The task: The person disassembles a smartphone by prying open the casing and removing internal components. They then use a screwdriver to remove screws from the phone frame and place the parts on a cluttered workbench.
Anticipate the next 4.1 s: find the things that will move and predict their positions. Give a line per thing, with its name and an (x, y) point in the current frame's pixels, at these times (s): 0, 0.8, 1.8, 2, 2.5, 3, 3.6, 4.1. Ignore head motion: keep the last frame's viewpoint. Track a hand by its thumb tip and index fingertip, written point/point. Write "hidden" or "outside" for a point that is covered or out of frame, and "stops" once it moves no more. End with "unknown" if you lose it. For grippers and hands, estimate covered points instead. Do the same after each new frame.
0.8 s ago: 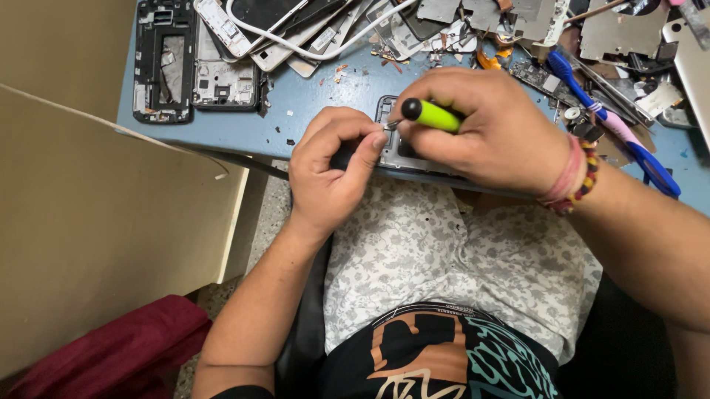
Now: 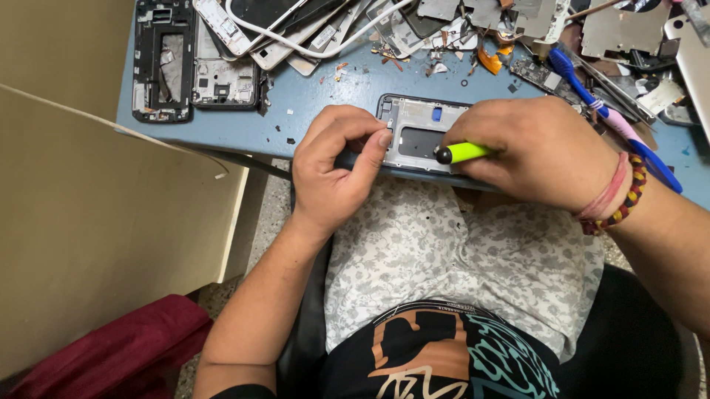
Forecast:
neon green screwdriver with black cap: (464, 152) (475, 93) (459, 110) (435, 164) (426, 165) (424, 168) (443, 163) (427, 171)
left hand: (384, 135)/(380, 128) (379, 130)/(377, 120) (372, 124)/(369, 114) stops
right hand: (463, 168)/(450, 145) (448, 112)/(450, 93) (448, 129)/(445, 106) (446, 169)/(419, 142) (438, 170)/(404, 143) (438, 175)/(412, 147) (436, 199)/(422, 138) (422, 213)/(403, 139)

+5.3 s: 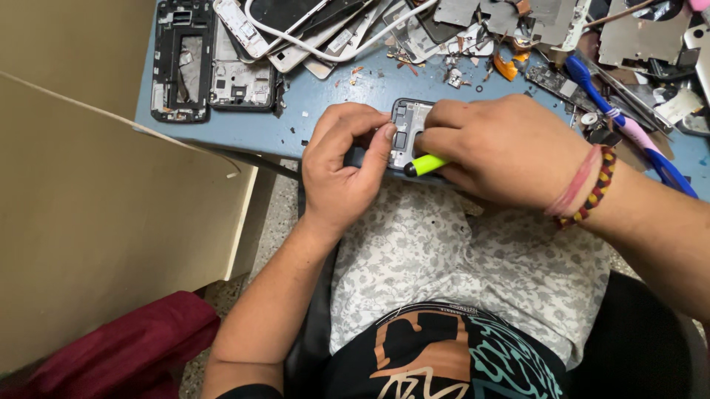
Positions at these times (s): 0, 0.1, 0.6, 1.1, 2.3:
neon green screwdriver with black cap: (427, 165) (423, 168) (413, 176) (425, 161) (562, 94)
left hand: (389, 129)/(385, 120) (389, 129)/(384, 119) (388, 130)/(383, 120) (370, 143)/(367, 138) (406, 170)/(416, 186)
right hand: (444, 171)/(433, 149) (442, 168)/(434, 152) (444, 169)/(434, 156) (442, 170)/(444, 147) (550, 109)/(547, 78)

